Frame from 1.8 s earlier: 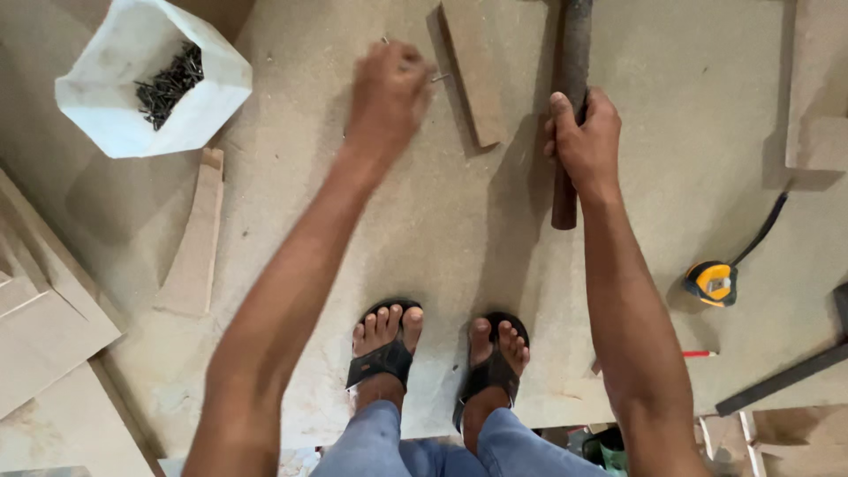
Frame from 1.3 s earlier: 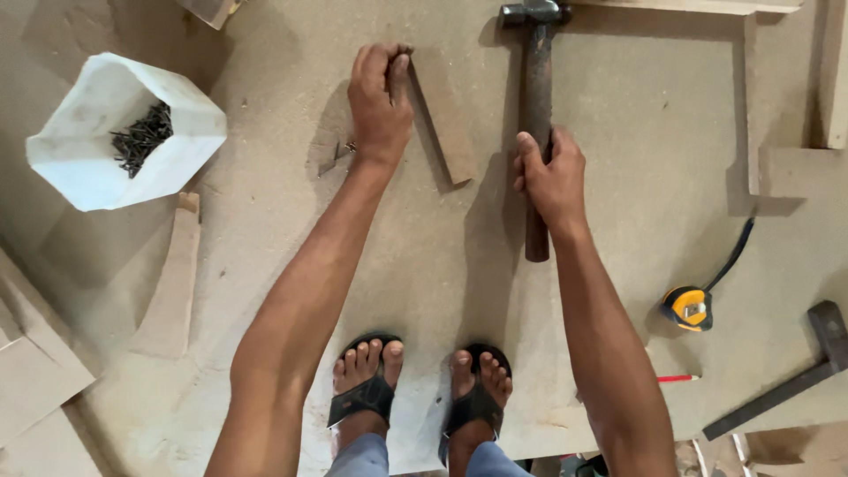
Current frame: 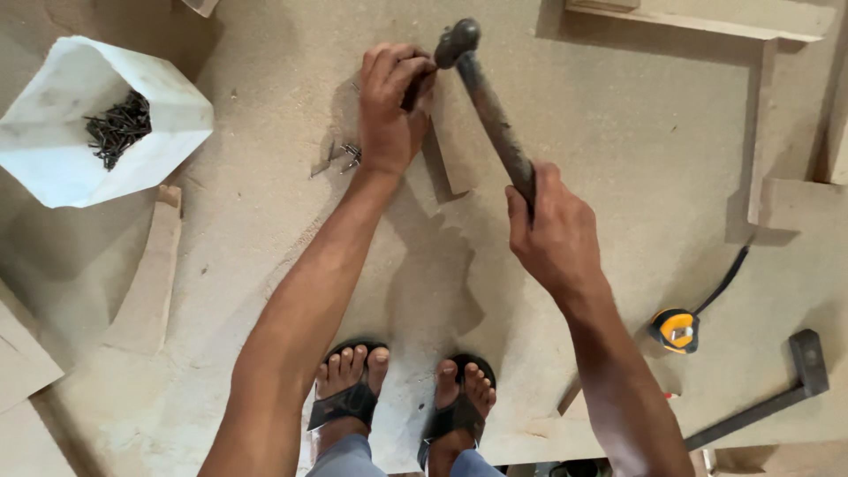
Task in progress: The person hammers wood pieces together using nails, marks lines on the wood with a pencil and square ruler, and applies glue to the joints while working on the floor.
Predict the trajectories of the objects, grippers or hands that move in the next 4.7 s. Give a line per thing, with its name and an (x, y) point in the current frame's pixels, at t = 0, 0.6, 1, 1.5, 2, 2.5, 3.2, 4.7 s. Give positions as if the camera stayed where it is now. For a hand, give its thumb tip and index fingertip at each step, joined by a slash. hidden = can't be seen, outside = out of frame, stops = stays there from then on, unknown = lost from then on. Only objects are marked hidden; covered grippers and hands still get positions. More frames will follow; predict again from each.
ball-peen hammer: (498, 130) (499, 99) (515, 84) (543, 140) (546, 140) (553, 146) stops
short rectangular wood strip: (448, 135) (437, 115) (434, 109) (487, 134) stops
left hand: (433, 78)/(426, 62) (464, 84)/outside (457, 80)/(385, 1) (372, 41)/(364, 23) (355, 163)/(364, 159) (338, 165)/(358, 155) (353, 194)/(377, 188) (329, 176)/(329, 156)
right hand: (510, 188)/(530, 165) (507, 167)/(531, 154) (508, 162)/(526, 155) (522, 173)/(526, 187) (529, 161)/(526, 174) (534, 159)/(533, 171) (536, 156)/(534, 169) (533, 153)/(533, 163)

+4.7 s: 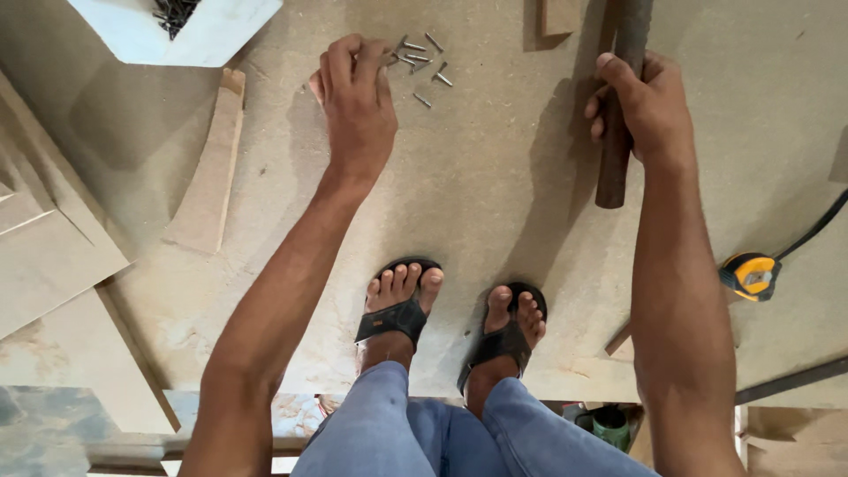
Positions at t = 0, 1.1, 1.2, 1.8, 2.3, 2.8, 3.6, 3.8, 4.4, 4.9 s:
ball-peen hammer: (627, 53) (623, 49) (625, 52) (629, 54) (631, 59) (629, 61) (641, 66) (628, 51) stops
left hand: (384, 73)/(387, 47) (406, 52)/(395, 44) (402, 50)/(393, 43) (441, 77)/(439, 61) (386, 52)/(383, 43) (379, 53)/(381, 42) (425, 56)/(435, 56) (438, 57)/(446, 59) (391, 68)/(385, 48) (407, 64)/(400, 50)

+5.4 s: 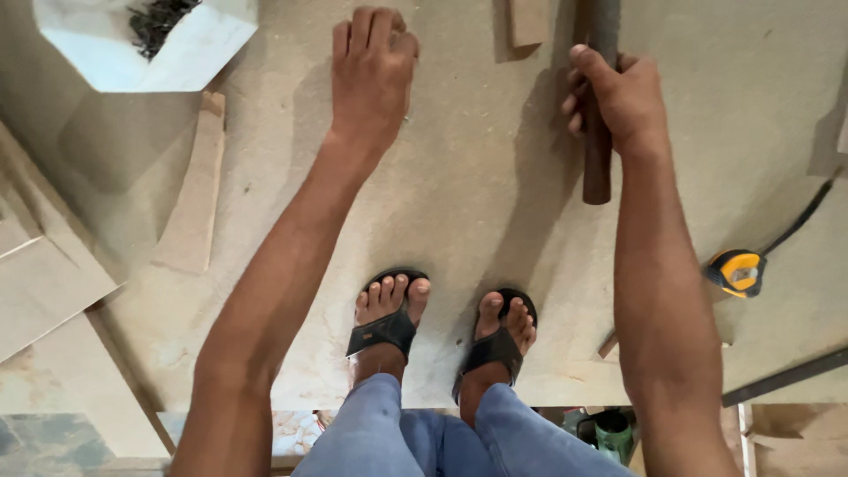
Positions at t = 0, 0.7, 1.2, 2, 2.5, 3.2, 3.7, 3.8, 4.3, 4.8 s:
ball-peen hammer: (602, 53) (608, 40) (615, 22) (609, 63) (629, 55) outside (611, 25) (655, 31) (623, 65) outside
short rectangular wood strip: (527, 19) (527, 19) (527, 19) outside outside outside outside outside outside outside
steel nail: (411, 46) (528, 6) (524, 4) (518, 7) (519, 4) (520, 18) (520, 18) (520, 18) (520, 18) hidden
left hand: (405, 52)/(409, 51) (526, 12)/(520, 3) (523, 13)/(519, 1) (517, 17)/(516, 2) (512, 15)/outside (475, 27)/outside (470, 31)/outside (473, 29)/outside (473, 29)/outside (490, 35)/outside
right hand: (576, 49)/(576, 77) (567, 56)/(566, 85) (575, 56)/(569, 81) (570, 151)/(599, 134) (584, 153)/(611, 141) (632, 167)/(631, 163) (577, 111)/(602, 102) (595, 132)/(625, 121) (586, 145)/(608, 138) (643, 60)/(672, 54)

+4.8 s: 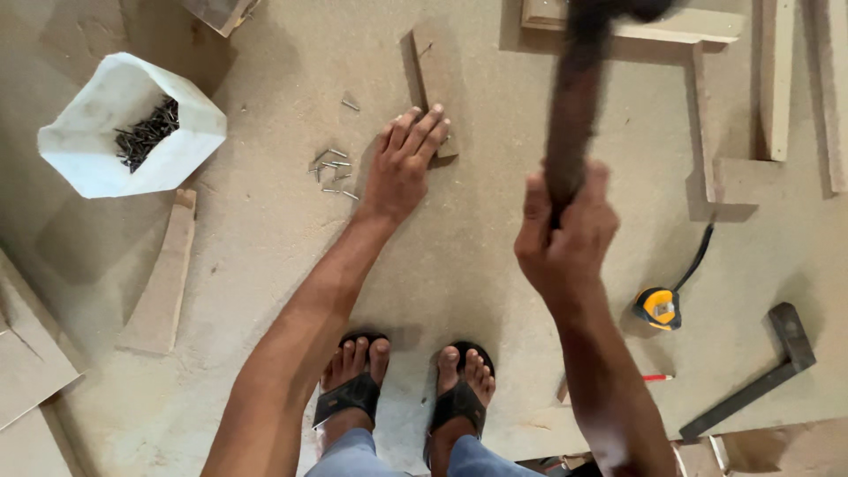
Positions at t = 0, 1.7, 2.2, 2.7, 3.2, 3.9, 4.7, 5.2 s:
ball-peen hammer: (574, 106) (455, 172) stops
short rectangular wood strip: (435, 90) (288, 169) (304, 172) (322, 164) (325, 166) (321, 160) (344, 177) (320, 151)
dark stained square board: (223, 11) hidden hidden (349, 31) (290, 62) stops
left hand: (423, 150)/(443, 120) (248, 164)/(290, 148) (270, 164)/(307, 151) (291, 149)/(323, 135) (288, 150)/(320, 133) (276, 145)/(316, 121) (294, 157)/(341, 145) (265, 137)/(308, 105)

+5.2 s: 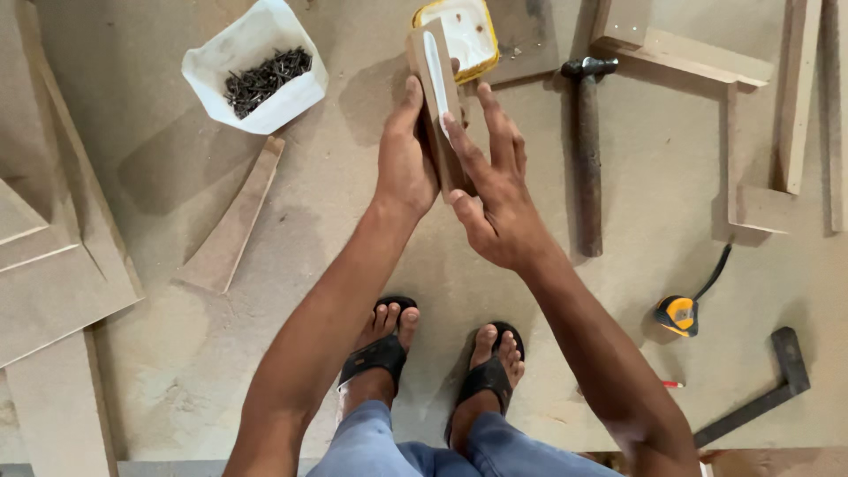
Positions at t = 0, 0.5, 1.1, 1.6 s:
short rectangular wood strip: (441, 109) (407, 99) (381, 133) (390, 138)
dark stained square board: (517, 33) (517, 33) outside (551, 11)
left hand: (408, 78)/(453, 62) (369, 79)/(407, 69) (346, 101)/(383, 92) (362, 104)/(391, 97)
right hand: (458, 198)/(448, 121) (461, 225)/(442, 163) (486, 31)/outside (497, 35)/outside

